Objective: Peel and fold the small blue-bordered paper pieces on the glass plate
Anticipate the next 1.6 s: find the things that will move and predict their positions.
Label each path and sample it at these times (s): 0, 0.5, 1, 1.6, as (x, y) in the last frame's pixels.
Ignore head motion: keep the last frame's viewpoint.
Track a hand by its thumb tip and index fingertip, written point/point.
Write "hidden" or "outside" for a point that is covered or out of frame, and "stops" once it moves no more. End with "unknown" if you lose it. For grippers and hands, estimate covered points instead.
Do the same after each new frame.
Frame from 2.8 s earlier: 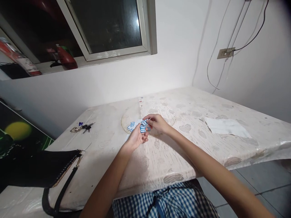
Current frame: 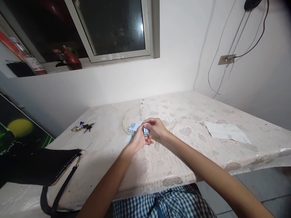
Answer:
left hand: (144, 124)/(149, 130) (142, 124)/(149, 128) (144, 124)/(150, 128) (149, 131)/(150, 131)

